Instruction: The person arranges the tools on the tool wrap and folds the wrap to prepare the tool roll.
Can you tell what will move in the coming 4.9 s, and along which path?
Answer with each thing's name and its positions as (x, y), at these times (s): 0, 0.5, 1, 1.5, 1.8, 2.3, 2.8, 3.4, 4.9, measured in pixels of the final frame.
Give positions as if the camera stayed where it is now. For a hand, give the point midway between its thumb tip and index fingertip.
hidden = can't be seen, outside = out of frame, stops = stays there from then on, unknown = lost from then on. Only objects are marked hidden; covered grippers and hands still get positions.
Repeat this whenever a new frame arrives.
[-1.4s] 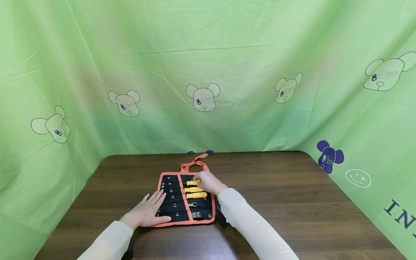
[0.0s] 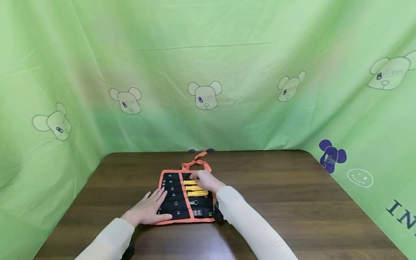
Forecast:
left hand: (181, 203) (180, 204) (175, 215) (175, 216) (174, 216) (172, 213) (172, 198) (174, 187) (174, 202)
right hand: (203, 179) (206, 176) (211, 196) (215, 218) (219, 219) (219, 212) (219, 194) (221, 183) (219, 199)

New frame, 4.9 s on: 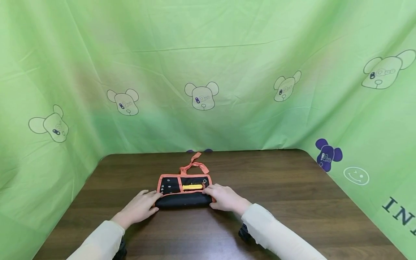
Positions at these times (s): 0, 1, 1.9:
left hand: (172, 203) (172, 183) unknown
right hand: (217, 199) (217, 183) unknown

